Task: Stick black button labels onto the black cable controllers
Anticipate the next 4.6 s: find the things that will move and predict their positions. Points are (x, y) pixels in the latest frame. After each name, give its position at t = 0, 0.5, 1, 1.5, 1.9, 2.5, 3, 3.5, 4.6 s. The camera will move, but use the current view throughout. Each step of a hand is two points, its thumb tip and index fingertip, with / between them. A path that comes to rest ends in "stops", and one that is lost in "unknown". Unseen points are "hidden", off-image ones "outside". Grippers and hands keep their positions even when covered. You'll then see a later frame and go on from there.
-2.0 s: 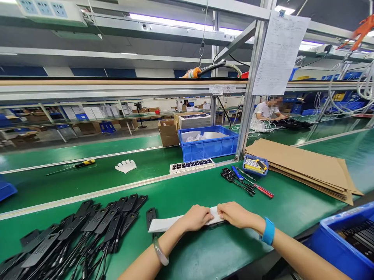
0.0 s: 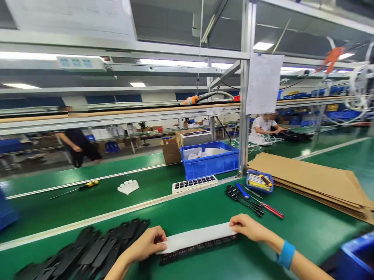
white label backing sheet: (197, 237) (188, 206) (184, 215) (180, 204) stops
black cable controller: (149, 248) (149, 248) (149, 248) (128, 252) (175, 233) (184, 231) (185, 231) (186, 233) (182, 232)
black button label: hidden (215, 205) (209, 209) (203, 189) (188, 212) (184, 230) (185, 230) (186, 232) (181, 230)
black button label: hidden (210, 206) (204, 211) (199, 199) stops
black button label: hidden (202, 206) (197, 212) (192, 200) stops
black button label: hidden (195, 206) (191, 214) (188, 203) stops
left hand: (167, 246)/(163, 245) (157, 217)/(151, 207) (178, 247)/(179, 230) (155, 251)/(148, 242) (182, 240)/(181, 237) (191, 248)/(190, 232) (192, 249)/(193, 231) (193, 247)/(194, 231) (180, 231)/(188, 229)
right hand: (234, 230)/(234, 233) (215, 198)/(216, 197) (210, 200)/(213, 200) (209, 188)/(211, 188) (196, 205)/(197, 208) (187, 222)/(190, 226) (187, 224)/(189, 227) (188, 226)/(190, 229) (179, 263)/(181, 223)

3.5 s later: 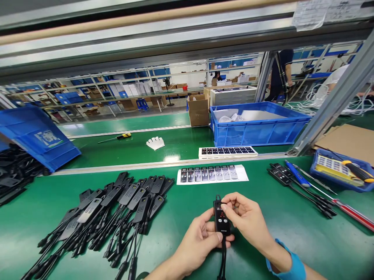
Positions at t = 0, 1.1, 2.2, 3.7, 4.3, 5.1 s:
black cable controller: (222, 217) (215, 211) (250, 217) (275, 181) stops
black cable controller: hidden hidden hidden (148, 184) (208, 206) (220, 215)
black button label: (223, 217) (215, 211) hidden (275, 181) stops
black button label: (233, 173) (233, 173) (233, 173) (226, 185) (222, 196) (222, 216)
left hand: (229, 235)/(226, 209) (211, 207)/(219, 205) (209, 205)/(207, 185) (159, 188)/(154, 189) (213, 213)/(211, 209) (228, 234)/(220, 215)
right hand: (221, 205)/(222, 206) (208, 237)/(209, 193) (242, 190)/(238, 171) (234, 183)/(233, 185) (232, 192)/(231, 194) (222, 201)/(223, 205)

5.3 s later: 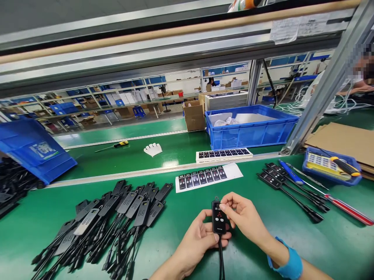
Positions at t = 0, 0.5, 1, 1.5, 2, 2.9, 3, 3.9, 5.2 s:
black cable controller: (219, 217) (220, 218) (221, 219) (219, 219) (208, 210) (220, 220) (220, 220) (221, 222) (213, 217)
black button label: (220, 218) (221, 218) (222, 219) (220, 218) (225, 209) (221, 219) (221, 220) (222, 223) (213, 217)
left hand: (226, 236)/(219, 217) (226, 232)/(220, 219) (228, 234)/(220, 220) (222, 225)/(221, 211) (208, 208)/(215, 207) (229, 243)/(223, 210) (229, 244)/(224, 210) (229, 238)/(223, 210) (208, 209)/(216, 207)
right hand: (219, 204)/(221, 207) (220, 205)/(222, 207) (220, 205)/(222, 202) (220, 205)/(219, 203) (231, 196)/(232, 198) (223, 204)/(224, 207) (221, 206)/(222, 208) (221, 209)/(223, 211) (218, 208)/(210, 197)

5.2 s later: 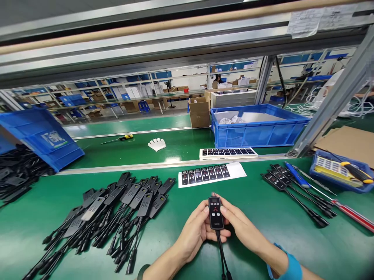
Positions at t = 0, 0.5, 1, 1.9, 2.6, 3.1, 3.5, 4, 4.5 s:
white label backing sheet: (212, 174) (212, 174) (212, 174) (215, 189) (211, 181) stops
black cable controller: (216, 213) (217, 218) (221, 198) (268, 184) stops
black cable controller: hidden hidden hidden hidden hidden (158, 177) (204, 206) (218, 214) (217, 214)
black button label: (216, 213) (217, 218) (222, 198) (268, 184) stops
black button label: (225, 171) (225, 171) (225, 171) (225, 171) (235, 170) (228, 191) (225, 204) (218, 214) (219, 215)
left hand: (211, 206)/(218, 204) (221, 215)/(222, 211) (213, 208)/(211, 194) (199, 201)/(197, 186) (173, 189)/(174, 177) (169, 178)/(162, 170) (213, 212)/(211, 203) (225, 234)/(220, 208) (225, 229)/(221, 208)
right hand: (221, 205)/(212, 193) (219, 215)/(213, 196) (225, 204)/(219, 186) (230, 168)/(230, 174) (246, 171)/(243, 169) (234, 187)/(234, 186) (228, 193)/(229, 196) (219, 204)/(220, 206) (218, 203)/(219, 205)

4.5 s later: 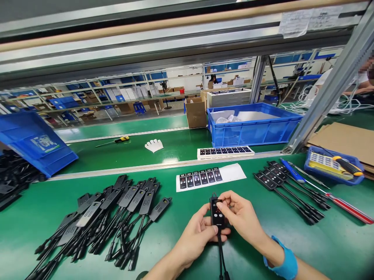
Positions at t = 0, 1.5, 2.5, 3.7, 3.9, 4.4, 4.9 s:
black cable controller: (217, 212) (212, 209) (221, 191) (280, 173) stops
black cable controller: (160, 209) (160, 209) (160, 209) (160, 209) (160, 209) (172, 203) (188, 196)
black button label: (218, 213) (212, 209) (221, 191) hidden hidden hidden hidden
black button label: (217, 174) (217, 174) (217, 174) (219, 184) (220, 182) (224, 182) (226, 196)
left hand: (225, 227)/(221, 207) (209, 203)/(216, 204) (207, 203)/(205, 186) (202, 208)/(202, 192) (202, 207)/(202, 192) (160, 203)/(161, 201) (195, 196)/(195, 196)
right hand: (217, 202)/(218, 204) (207, 235)/(206, 198) (222, 197)/(218, 179) (222, 175)/(219, 176) (225, 170)/(224, 173) (232, 177)/(231, 181) (233, 186)/(232, 190)

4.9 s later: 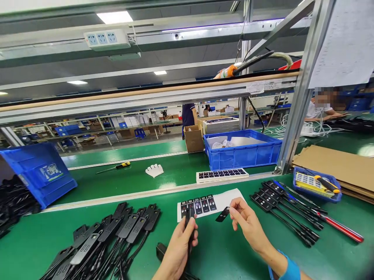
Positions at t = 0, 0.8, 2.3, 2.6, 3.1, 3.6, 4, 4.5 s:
black cable controller: (190, 220) (213, 237) (220, 239) (220, 240) (220, 240) (213, 236) (212, 236) (209, 227)
black cable controller: (162, 252) (179, 257) stops
black button label: (223, 215) (218, 228) (220, 237) (220, 238) (221, 238) (213, 234) (212, 234) (209, 225)
left hand: (196, 218)/(196, 221) (219, 250)/(214, 230) (223, 252)/(222, 233) (224, 251)/(222, 233) (219, 241)/(221, 237) (208, 228)/(214, 233) (214, 230)/(214, 231) (206, 231)/(204, 212)
right hand: (230, 207)/(230, 212) (222, 217)/(224, 223) (220, 224)/(223, 228) (221, 224)/(223, 228) (220, 224)/(222, 218) (209, 259)/(209, 215) (213, 232)/(208, 216) (209, 239)/(202, 223)

